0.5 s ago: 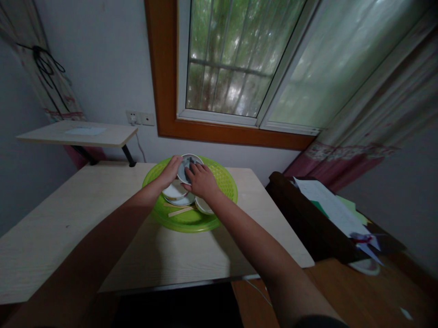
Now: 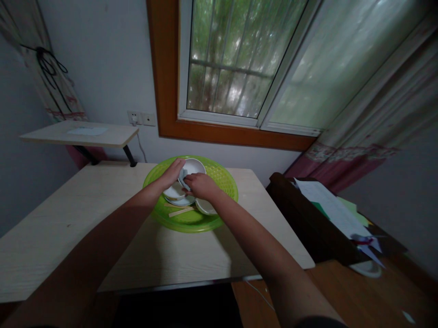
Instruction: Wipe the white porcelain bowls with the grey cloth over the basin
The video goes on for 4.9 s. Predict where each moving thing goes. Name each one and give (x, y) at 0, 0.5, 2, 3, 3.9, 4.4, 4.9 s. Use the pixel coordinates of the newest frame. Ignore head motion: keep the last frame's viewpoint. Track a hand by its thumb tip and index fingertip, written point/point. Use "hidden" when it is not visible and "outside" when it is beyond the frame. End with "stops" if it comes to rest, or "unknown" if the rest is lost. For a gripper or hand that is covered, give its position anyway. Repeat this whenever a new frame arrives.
white porcelain bowl: (192, 170) (190, 168) (188, 167) (187, 166) (190, 164) (195, 167) (185, 165)
grey cloth: (184, 177) (190, 169) (193, 169) (192, 168) (184, 171) (186, 170) (190, 165)
left hand: (183, 161)/(186, 164) (182, 157)/(183, 162) (177, 155)/(178, 157) (178, 155)/(177, 158) (177, 154)/(181, 154) (183, 156)/(188, 155) (181, 156)/(178, 154)
right hand: (185, 191)/(186, 184) (183, 184)/(191, 171) (187, 185)/(189, 180) (190, 183)/(190, 175) (179, 186)/(180, 173) (187, 182)/(180, 171) (190, 177)/(189, 177)

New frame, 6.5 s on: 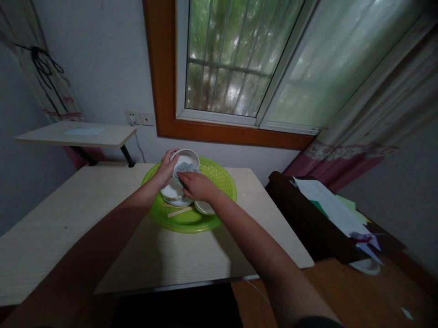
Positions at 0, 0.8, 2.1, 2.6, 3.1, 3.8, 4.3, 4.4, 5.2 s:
white porcelain bowl: (184, 165) (189, 168) (185, 165) (180, 161) (185, 164) (190, 172) (191, 168) (191, 168) (192, 164)
grey cloth: (185, 170) (193, 170) (180, 181) (187, 173) (207, 163) stops
left hand: (177, 155)/(178, 151) (182, 158)/(183, 159) (178, 156)/(175, 155) (172, 153)/(169, 152) (175, 154)/(174, 154) (185, 166)/(186, 158) (180, 171)/(186, 156) (179, 171)/(186, 157) (180, 166)/(184, 154)
right hand: (184, 189)/(177, 175) (186, 184)/(190, 175) (187, 188)/(184, 181) (189, 183)/(185, 176) (205, 162)/(205, 164) (199, 169)/(198, 169) (202, 166)/(200, 163) stops

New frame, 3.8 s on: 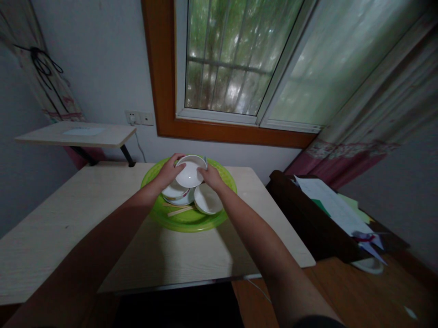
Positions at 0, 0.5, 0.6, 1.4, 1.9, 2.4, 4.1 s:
white porcelain bowl: (190, 171) (191, 167) (191, 167) (192, 164) (189, 166) (184, 164) (185, 168)
grey cloth: (205, 161) (206, 158) (206, 158) (207, 159) (200, 159) (189, 162) (187, 162)
left hand: (185, 165)/(186, 157) (181, 171)/(186, 156) (179, 170)/(186, 157) (180, 165)/(184, 154) (178, 168)/(184, 160) (176, 167)/(182, 158) (179, 169)/(186, 160)
right hand: (200, 169)/(198, 169) (202, 165)/(200, 162) (202, 165)/(200, 161) (204, 165)/(200, 161) (203, 167)/(197, 156) (195, 170)/(188, 153) (194, 169)/(185, 159)

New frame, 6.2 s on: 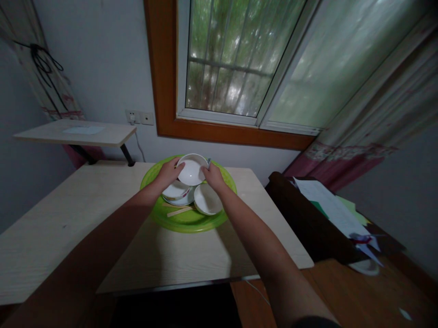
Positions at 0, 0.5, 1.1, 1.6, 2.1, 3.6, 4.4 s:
grey cloth: (209, 162) (206, 161) (192, 171) (186, 169) (182, 173) (204, 161) (206, 158)
left hand: (184, 163)/(185, 161) (178, 155)/(182, 159) (179, 158)/(182, 163) (179, 159)/(182, 163) (176, 156)/(176, 163) (186, 167)/(198, 161) (192, 180)/(192, 155)
right hand: (203, 167)/(201, 166) (200, 162)/(203, 157) (191, 178)/(191, 176) (179, 192)/(179, 179) (189, 180)/(189, 177) (200, 163)/(192, 161) (202, 162)/(201, 157)

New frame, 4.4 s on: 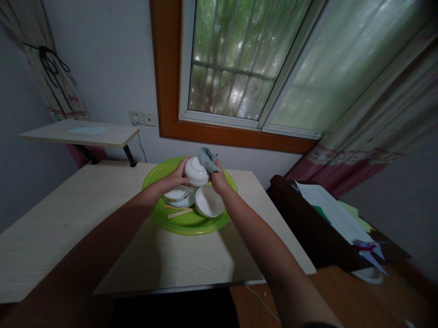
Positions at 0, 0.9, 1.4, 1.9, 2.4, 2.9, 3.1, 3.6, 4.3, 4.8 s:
white porcelain bowl: (196, 171) (186, 168) (186, 170) (184, 167) (181, 166) (184, 168) (186, 169) (185, 169) (186, 169) (184, 166)
grey cloth: (207, 160) (197, 167) (196, 168) (195, 165) (193, 165) (198, 167) (200, 171) (196, 170) (202, 171) (214, 171)
right hand: (204, 164)/(203, 159) (195, 172)/(198, 159) (196, 174)/(196, 161) (196, 174)/(199, 157) (201, 169)/(203, 158) (213, 159)/(214, 159) (215, 159)/(221, 155) (202, 165)/(203, 164) (210, 162)/(212, 165) (217, 160)/(219, 164)

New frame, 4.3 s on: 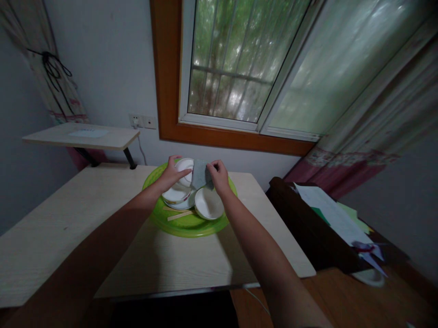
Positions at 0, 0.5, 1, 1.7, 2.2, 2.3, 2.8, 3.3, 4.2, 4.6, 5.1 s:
white porcelain bowl: (185, 171) (184, 168) (183, 168) (188, 168) (185, 167) (187, 164) (190, 164) (192, 165) (190, 163) (187, 167) (189, 162)
grey cloth: (201, 173) (213, 173) (196, 168) (200, 173) (191, 162) (199, 162) (206, 167) (206, 165) (203, 166) (191, 160) (204, 163)
left hand: (191, 170)/(180, 157) (187, 168)/(176, 155) (189, 173)/(179, 156) (191, 175)/(182, 155) (191, 176)/(182, 155) (190, 174)/(179, 154) (188, 171)/(179, 153) (191, 176)/(184, 163) (190, 175)/(181, 162) (190, 178)/(184, 166) (190, 175)/(180, 164)
right hand: (209, 164)/(211, 167) (216, 162)/(218, 167) (194, 172)/(191, 163) (201, 167)/(198, 158) (194, 171)/(188, 158) (199, 167)/(196, 155) (195, 170)/(203, 154) (197, 171)/(203, 153) (202, 165)/(203, 154) (189, 176)/(184, 161) (202, 165)/(202, 154)

